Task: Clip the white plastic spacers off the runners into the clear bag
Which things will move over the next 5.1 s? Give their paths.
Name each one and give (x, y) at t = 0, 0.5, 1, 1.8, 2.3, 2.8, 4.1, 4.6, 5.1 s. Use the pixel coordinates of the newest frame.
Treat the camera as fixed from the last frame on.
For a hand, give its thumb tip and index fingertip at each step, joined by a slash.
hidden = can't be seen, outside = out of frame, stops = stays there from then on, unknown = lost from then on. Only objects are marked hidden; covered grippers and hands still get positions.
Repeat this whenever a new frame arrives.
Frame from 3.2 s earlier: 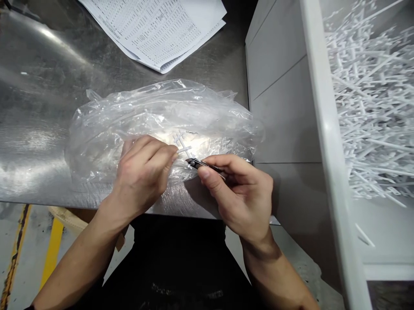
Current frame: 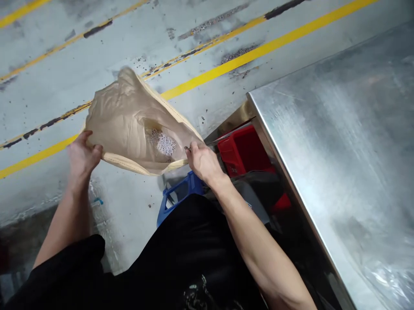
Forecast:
metal nail clippers: (189, 151) (203, 161) (205, 165) (235, 201) outside outside hidden hidden outside
brown paper sack: (139, 127) (157, 139) (163, 138) (242, 161) stops
left hand: (98, 146)/(89, 133) (116, 156)/(113, 148) (128, 149)/(124, 139) (188, 155)/(189, 131) unknown
right hand: (187, 154)/(189, 152) (199, 159)/(201, 164) (202, 165)/(203, 168) (223, 202)/(223, 203) outside outside outside unknown

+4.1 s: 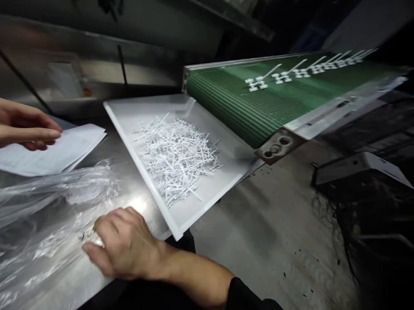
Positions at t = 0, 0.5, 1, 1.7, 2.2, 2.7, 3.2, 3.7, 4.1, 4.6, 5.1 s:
metal nail clippers: hidden hidden outside (97, 206) (97, 198) (97, 203) (102, 217) stops
white plastic runner: (257, 84) (257, 84) (98, 260) (106, 221) (107, 222) (109, 225) (111, 232) (115, 233) (117, 225) stops

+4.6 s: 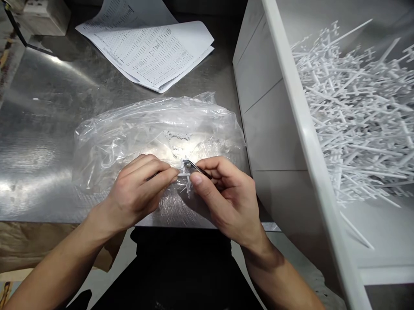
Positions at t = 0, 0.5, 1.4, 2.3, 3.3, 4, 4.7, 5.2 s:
metal nail clippers: (195, 169) (194, 168) (199, 169) (198, 170) (204, 165) (192, 171) (193, 173) (197, 164)
white plastic runner: (186, 175) (187, 175) (180, 166) (174, 157) (173, 157) (182, 181) (183, 184) (186, 179)
left hand: (169, 175)/(176, 178) (169, 175)/(177, 179) (168, 172)/(173, 169) (164, 163)/(169, 163) (161, 158)/(166, 161) (172, 181)/(173, 187) (174, 186)/(166, 198) (177, 182)/(185, 182)
right hand: (184, 176)/(193, 176) (184, 172)/(191, 174) (194, 171)/(198, 175) (193, 169)/(196, 176) (201, 165)/(204, 169) (184, 181)/(190, 173) (185, 177)/(188, 176) (187, 166)/(194, 171)

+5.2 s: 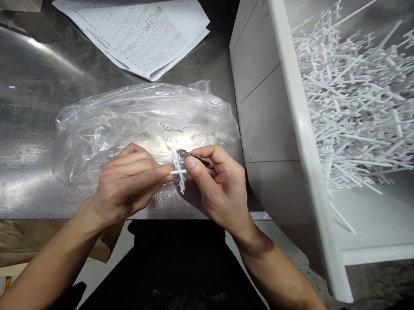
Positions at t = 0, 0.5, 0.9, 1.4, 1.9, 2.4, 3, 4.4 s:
metal nail clippers: (190, 156) (194, 156) (188, 161) (183, 159) (188, 156) (190, 166) (186, 170) (181, 176)
white plastic runner: (179, 171) (179, 169) (180, 171) (181, 170) (183, 170) (163, 156) (166, 159) (166, 156)
left hand: (170, 175)/(178, 175) (172, 173)/(177, 172) (172, 174)/(177, 175) (166, 172)/(175, 177) (168, 169)/(175, 175) (159, 162)/(161, 163) (159, 164)/(162, 165) (158, 160)/(162, 163)
right hand: (179, 158)/(187, 163) (181, 158)/(191, 161) (176, 165)/(187, 164) (182, 158)/(185, 172) (188, 153)/(191, 169) (187, 170)/(190, 168) (180, 175)/(184, 172) (172, 185)/(178, 176)

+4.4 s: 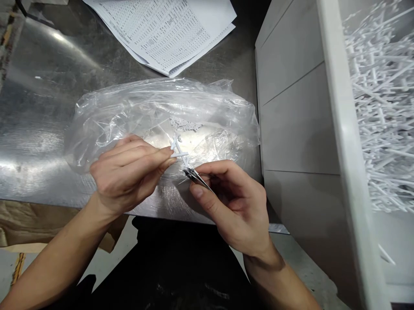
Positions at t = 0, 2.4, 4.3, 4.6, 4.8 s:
metal nail clippers: (196, 178) (212, 171) (231, 157) (198, 146) (212, 126)
clear plastic bag: (165, 126) (165, 126) (114, 151) (128, 146) (122, 143)
left hand: (171, 159)/(176, 163) (42, 233)/(44, 222) unknown
right hand: (186, 188)/(193, 178) (197, 180)/(210, 169) (220, 159)/(214, 156) (189, 144)/(190, 146) (198, 126)/(198, 129)

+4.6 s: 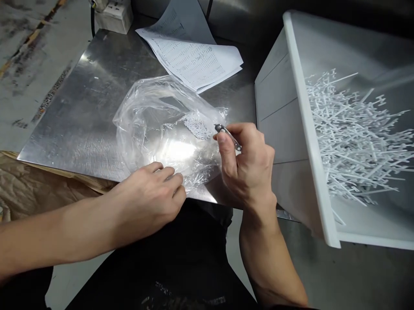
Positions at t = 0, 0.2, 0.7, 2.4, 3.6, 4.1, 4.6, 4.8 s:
metal nail clippers: (228, 136) (243, 121) (219, 189) (250, 130) (239, 198) (236, 196) (229, 102) (292, 21)
clear plastic bag: (171, 133) (172, 129) (166, 121) (187, 121) (174, 135) (173, 136) (180, 136) (194, 90)
left hand: (173, 194)/(171, 194) (184, 193)/(171, 190) (181, 166)/(172, 175) unknown
right hand: (222, 133)/(220, 137) (235, 120)/(231, 124) (219, 192)/(207, 174) (226, 124)/(235, 149) (219, 182)/(226, 201) (208, 187)/(213, 196) (224, 111)/(225, 116) (259, 35)/(246, 58)

